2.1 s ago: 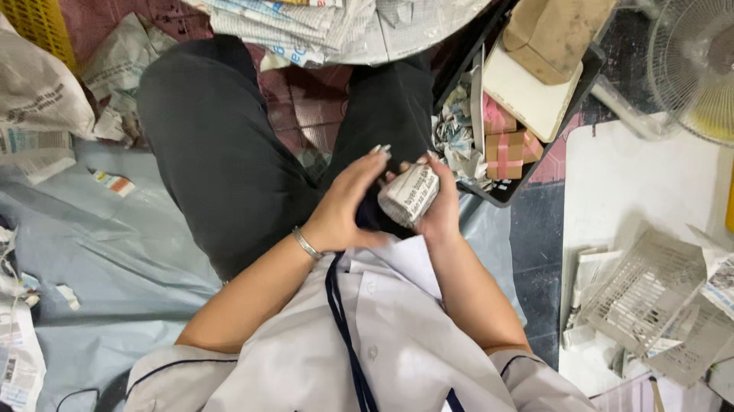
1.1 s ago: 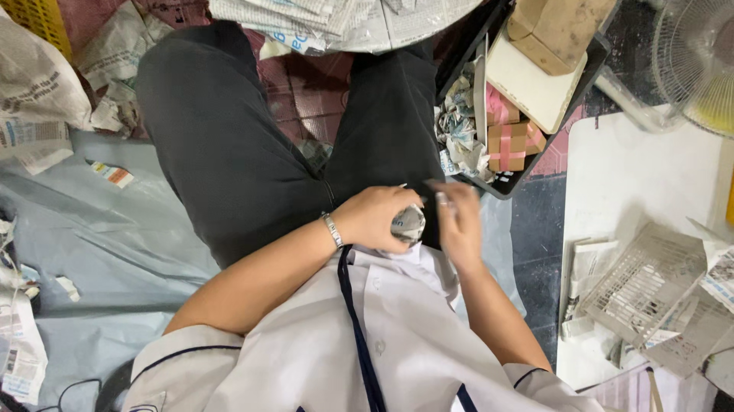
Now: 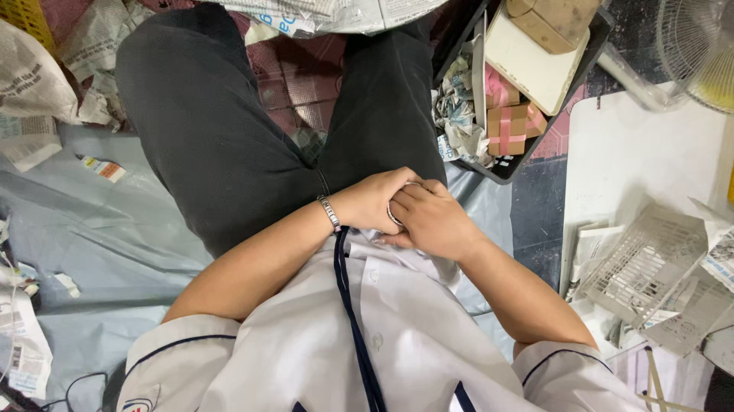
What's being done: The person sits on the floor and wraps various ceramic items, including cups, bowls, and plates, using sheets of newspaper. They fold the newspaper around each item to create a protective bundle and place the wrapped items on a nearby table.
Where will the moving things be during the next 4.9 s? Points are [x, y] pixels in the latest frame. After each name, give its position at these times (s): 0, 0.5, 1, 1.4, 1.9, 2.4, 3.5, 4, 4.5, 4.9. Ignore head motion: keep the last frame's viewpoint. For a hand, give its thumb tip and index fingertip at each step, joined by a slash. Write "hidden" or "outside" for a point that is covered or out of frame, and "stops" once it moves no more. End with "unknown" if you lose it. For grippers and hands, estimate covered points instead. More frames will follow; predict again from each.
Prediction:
newspaper-wrapped glass: [400, 204] [398, 202] [395, 202] [404, 201] [383, 156] [432, 114] outside outside outside outside
left hand: [400, 229]/[419, 186] [409, 222]/[420, 185] [397, 229]/[398, 154] [394, 226]/[400, 168] [378, 170]/[387, 108] [430, 107]/[446, 56] [449, 98]/[457, 82] [453, 109]/[459, 97] [453, 126]/[457, 115] [460, 149]/[462, 141]
right hand: [383, 245]/[393, 212] [374, 235]/[401, 217] [388, 233]/[388, 179] [403, 204]/[410, 184] [388, 160]/[396, 141] [460, 102]/[436, 77] outside outside outside outside

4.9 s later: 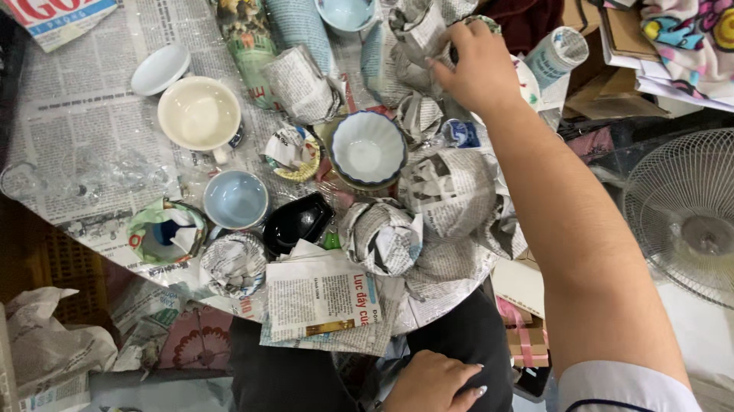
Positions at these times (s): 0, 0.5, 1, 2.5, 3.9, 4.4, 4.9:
newspaper piece with text columns and red headline: [322, 295] [322, 295] [322, 295] [322, 295] [153, 302] [184, 274] [274, 268]
newspaper piece with yellow-green photo: hidden hidden hidden hidden [434, 320] [427, 351] [427, 349]
left hand: [479, 395]/[476, 373] [480, 403]/[473, 372] [479, 405]/[470, 369] [476, 391]/[469, 361] [221, 335]/[145, 387] [237, 282]/[170, 271] [295, 334]/[303, 312]
right hand: [433, 65]/[449, 40] [420, 84]/[464, 26] [415, 91]/[452, 14] [317, 141]/[310, 114] [474, 333]/[467, 317] [462, 349]/[455, 333] [462, 351]/[455, 334]

